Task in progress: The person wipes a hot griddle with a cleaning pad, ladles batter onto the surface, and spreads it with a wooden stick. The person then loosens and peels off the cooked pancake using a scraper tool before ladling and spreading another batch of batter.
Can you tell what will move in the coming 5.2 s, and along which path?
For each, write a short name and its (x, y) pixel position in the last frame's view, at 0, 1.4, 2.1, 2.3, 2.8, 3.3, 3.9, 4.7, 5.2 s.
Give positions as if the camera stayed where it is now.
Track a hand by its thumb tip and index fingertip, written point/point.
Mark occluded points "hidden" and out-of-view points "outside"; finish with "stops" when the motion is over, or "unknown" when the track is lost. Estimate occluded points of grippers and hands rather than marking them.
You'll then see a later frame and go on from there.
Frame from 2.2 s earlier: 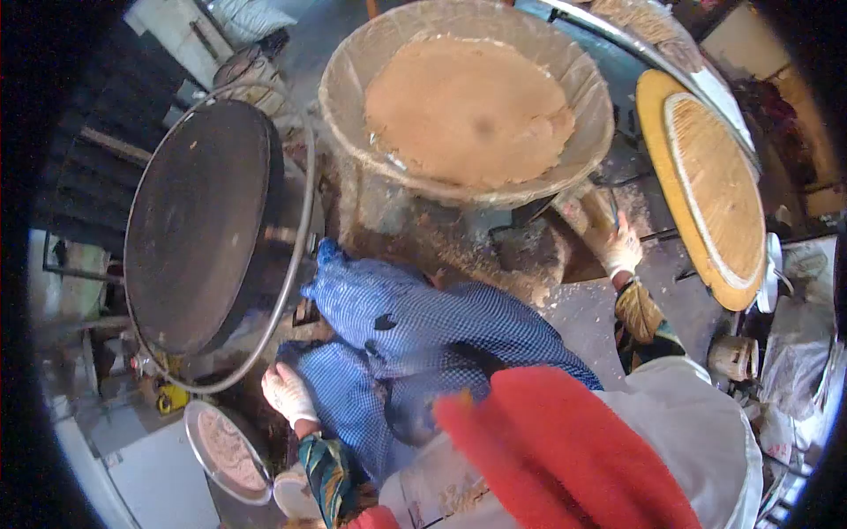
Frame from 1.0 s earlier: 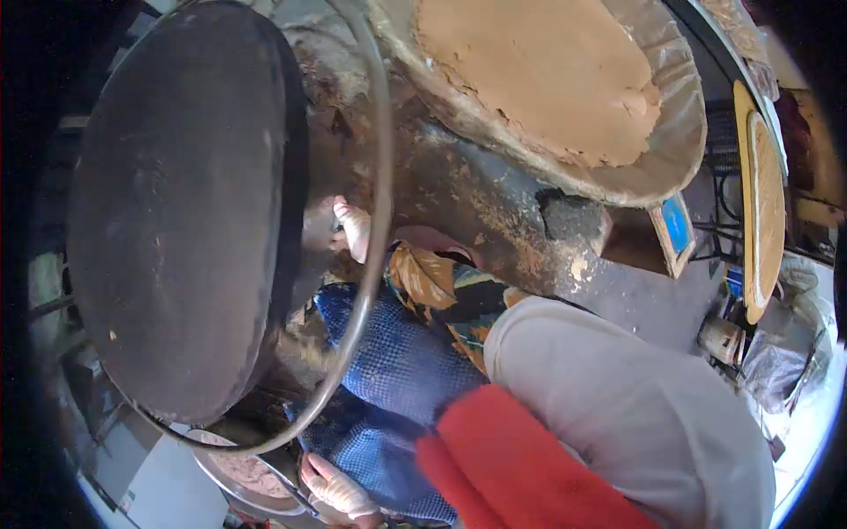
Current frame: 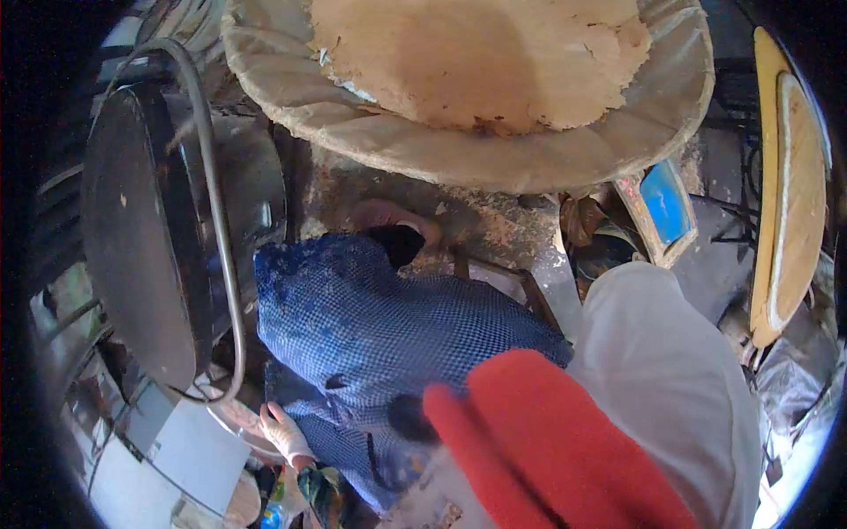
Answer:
grey cleaning pad: hidden (170, 226) (187, 95) (141, 226) (167, 156) (166, 358) (170, 73) (163, 143) (185, 371)
round black griddle with ring rail: (143, 238) (143, 238) (149, 246) (142, 262) (143, 256) (143, 256) (143, 253) (142, 261) (142, 261)
left hand: (271, 404)/(263, 405) (269, 428)/(261, 429) (208, 388)/(206, 386) (236, 381)/(240, 384) (277, 429)/(256, 425) (268, 410)/(243, 411) (218, 386)/(217, 393) (281, 423)/(261, 411) (271, 419)/(254, 407)
right hand: (518, 192)/(523, 189) (142, 293)/(122, 265) (133, 158)/(125, 135) (123, 297)/(121, 283) (122, 230)/(117, 204) (169, 398)/(148, 378) (114, 133)/(118, 86) (112, 195)/(109, 167) (184, 406)/(159, 389)

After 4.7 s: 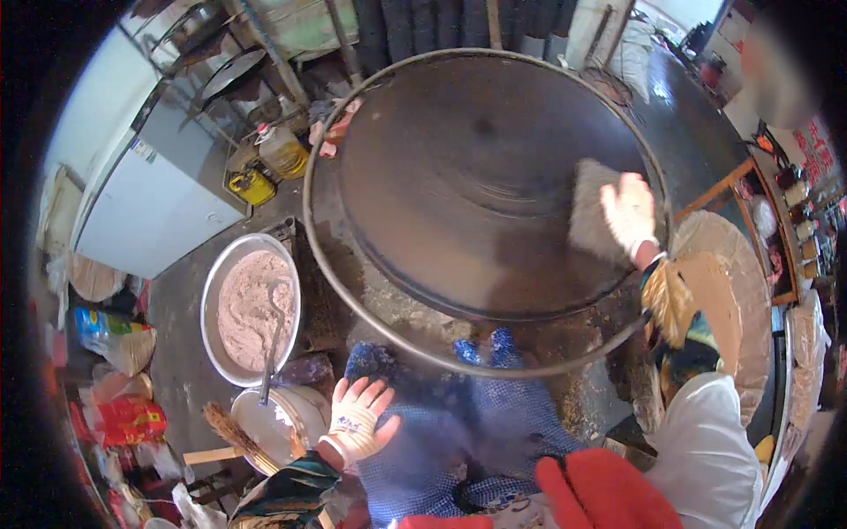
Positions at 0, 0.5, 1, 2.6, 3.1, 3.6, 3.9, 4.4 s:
grey cleaning pad: (605, 212) (389, 274) (582, 192) hidden hidden hidden hidden hidden
long wooden spreading stick: (296, 443) (296, 443) (296, 443) (296, 443) (296, 443) (320, 423) (321, 452) (315, 383)
left hand: (395, 422)/(390, 392) (402, 413)/(397, 385) (383, 419)/(377, 391) (538, 524)/(539, 509) outside (272, 514)/(272, 501) (304, 498)/(325, 482) (249, 442)/(243, 429)
right hand: (609, 189)/(625, 183) (349, 280)/(356, 227) (585, 168)/(608, 171) (634, 443)/(624, 444) (348, 484)/(342, 464) (342, 468)/(331, 448) (399, 511)/(392, 490) (348, 483)/(344, 475)

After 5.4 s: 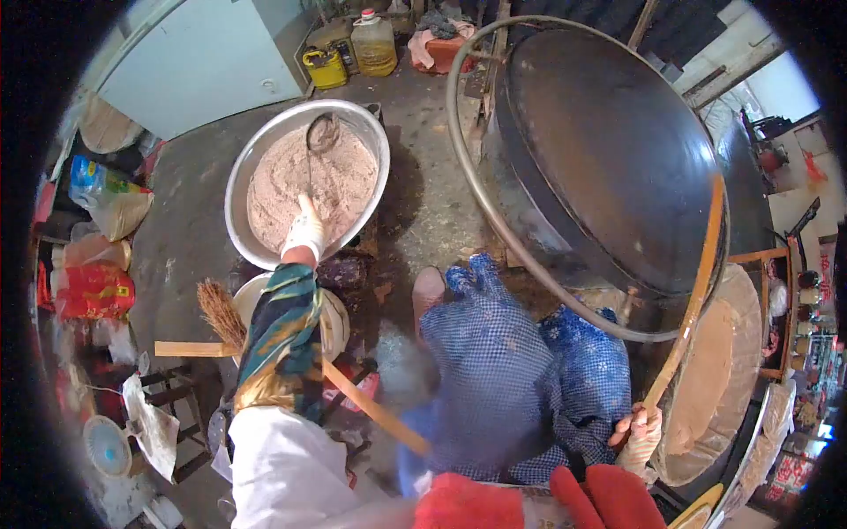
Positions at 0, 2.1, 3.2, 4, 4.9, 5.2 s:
long wooden spreading stick: (696, 299) (687, 337) (731, 252) (757, 289) (688, 253) (666, 255)
metal ladle with blue handle: (312, 169) (316, 301) (674, 255) (677, 162) (335, 267) (326, 313)
left hand: (315, 214)/(302, 200) (293, 328)/(294, 330) (608, 301)/(643, 266) (630, 342)/(616, 277) (357, 301)/(340, 281) (620, 369)/(621, 353)
right hand: (645, 409)/(638, 408) (634, 426)/(625, 426) (688, 304)/(686, 306) (711, 318)/(707, 320) (670, 323)/(667, 326) (663, 330)/(662, 333)

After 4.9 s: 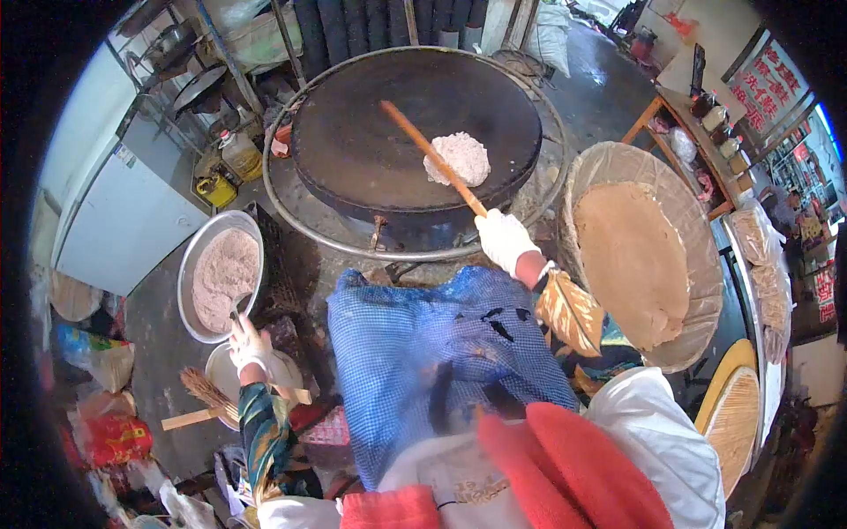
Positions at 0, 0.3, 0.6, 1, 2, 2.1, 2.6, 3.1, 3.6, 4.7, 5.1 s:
long wooden spreading stick: (438, 161) (416, 175) (439, 168) (476, 162) (470, 159) (480, 151) (481, 156) (471, 164) (497, 164) (500, 159) (485, 153)
metal ladle with blue handle: (240, 311) (246, 342) stops
left hand: (258, 326)/(244, 318) (411, 275)/(401, 263) (444, 271)/(434, 245) unknown
right hand: (479, 221)/(490, 227) (477, 230)/(491, 234) (498, 223)/(510, 227) (509, 214)/(519, 219) (521, 206)/(532, 208) (521, 204)/(532, 207) (527, 208)/(540, 209) (527, 214)/(539, 215) (526, 207)/(536, 209) (529, 204)/(540, 205) (520, 206)/(533, 207)

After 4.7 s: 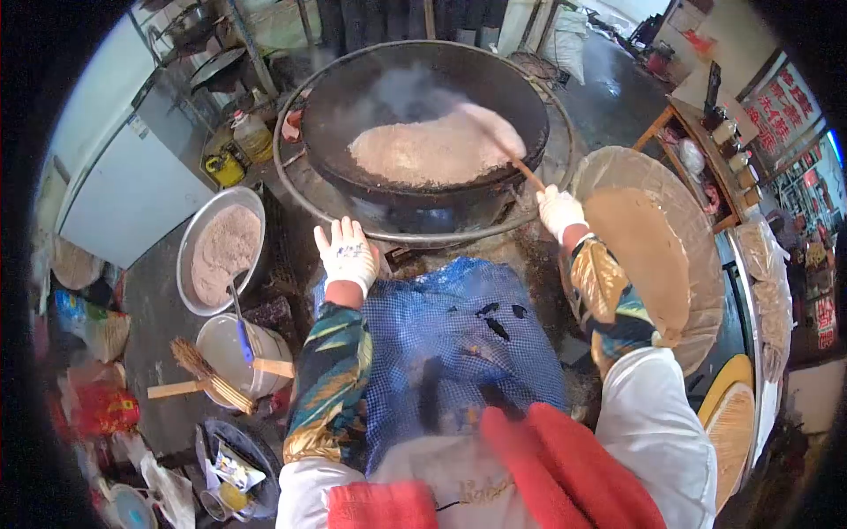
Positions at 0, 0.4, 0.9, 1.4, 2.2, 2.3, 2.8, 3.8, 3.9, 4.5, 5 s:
long wooden spreading stick: (506, 149) (491, 142) (508, 149) (464, 158) (509, 148) (469, 146) (503, 148) (474, 143) (478, 162) (491, 154) (468, 147)
round black griddle with ring rail: (426, 116) (415, 120) (410, 125) (430, 118) (433, 111) (431, 109) (416, 116) (409, 125) (408, 129) (415, 138) (415, 127)
left hand: (370, 249)/(352, 222) (358, 241)/(345, 219) (405, 261)/(391, 228) (383, 254)/(368, 224) (341, 235)/(328, 210) (384, 245)/(371, 219) (397, 259)/(382, 228) (400, 262)/(386, 229) (392, 259)/(379, 228) (360, 250)/(349, 219) (402, 262)/(388, 229)

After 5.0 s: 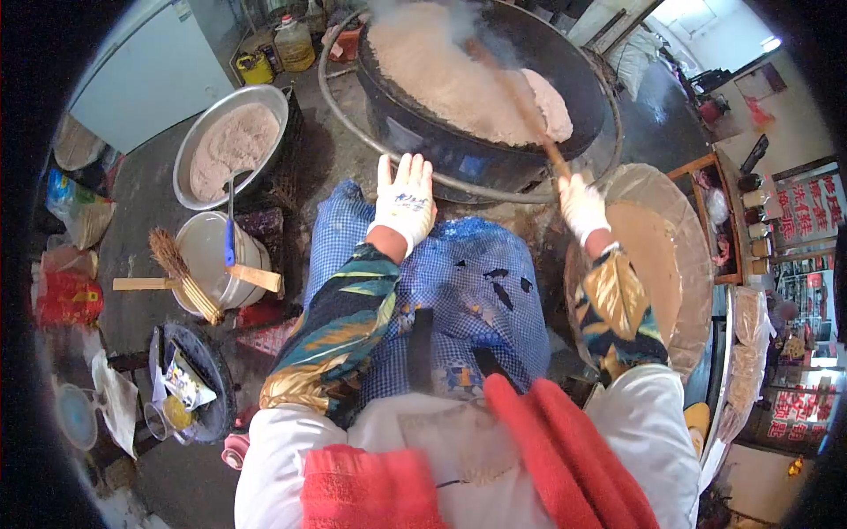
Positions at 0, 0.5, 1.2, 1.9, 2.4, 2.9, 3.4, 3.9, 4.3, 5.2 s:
long wooden spreading stick: (525, 112) (562, 121) (550, 108) (560, 127) (563, 120) (567, 127) (509, 117) (564, 124) (550, 110) (515, 119)
left hand: (428, 200)/(425, 162) (407, 187)/(399, 150) (374, 162)/(369, 131) (424, 197)/(418, 159) (399, 180)/(393, 146) (374, 164)/(367, 133) (455, 210)/(449, 175) (421, 190)/(417, 161) (405, 185)/(398, 153) (444, 206)/(440, 169)
right hand: (561, 185)/(573, 187) (576, 170)/(584, 178) (572, 177)/(582, 184) (584, 185)/(592, 193) (579, 178)/(587, 185) (581, 175)/(588, 183) (565, 181)/(574, 187) (576, 177)/(586, 182) (579, 180)/(588, 187) (567, 186)/(575, 192)

